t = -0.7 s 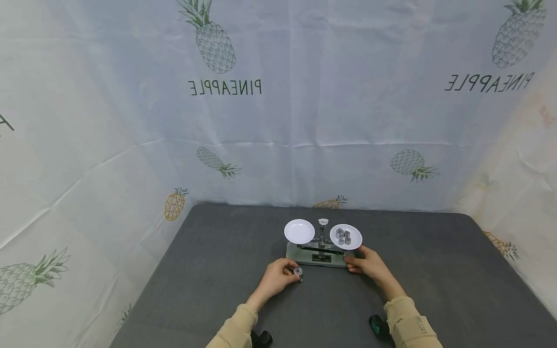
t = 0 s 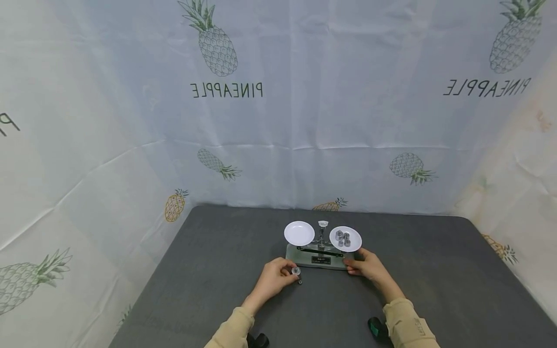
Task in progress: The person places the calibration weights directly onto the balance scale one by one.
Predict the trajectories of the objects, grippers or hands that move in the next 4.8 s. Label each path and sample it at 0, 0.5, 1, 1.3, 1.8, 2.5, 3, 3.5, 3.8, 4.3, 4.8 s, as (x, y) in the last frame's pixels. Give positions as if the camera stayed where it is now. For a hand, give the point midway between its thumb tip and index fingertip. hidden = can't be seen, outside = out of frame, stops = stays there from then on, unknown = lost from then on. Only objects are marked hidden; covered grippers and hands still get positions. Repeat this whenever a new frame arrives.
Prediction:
large silver calibration weight: (296, 272) (296, 263) (297, 250) (299, 240) (298, 230) stops
left hand: (297, 276) (297, 270) (298, 255) (299, 244) (299, 234) (300, 229) (299, 228) (299, 229) (301, 241) (302, 263) (300, 275)

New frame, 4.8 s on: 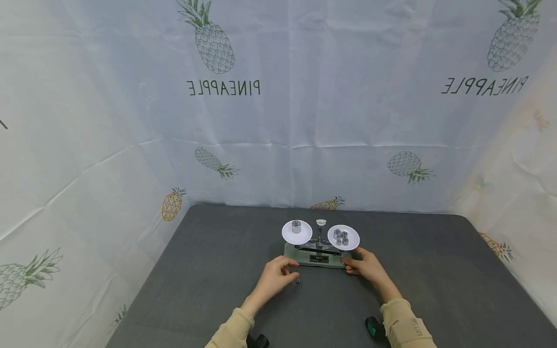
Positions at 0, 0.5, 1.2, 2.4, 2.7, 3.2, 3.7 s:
small silver calibration weight: (298, 281) (298, 281) (298, 281) (290, 241) (291, 233) stops
left hand: (298, 274) (298, 283) (298, 285) (290, 244) (291, 236) stops

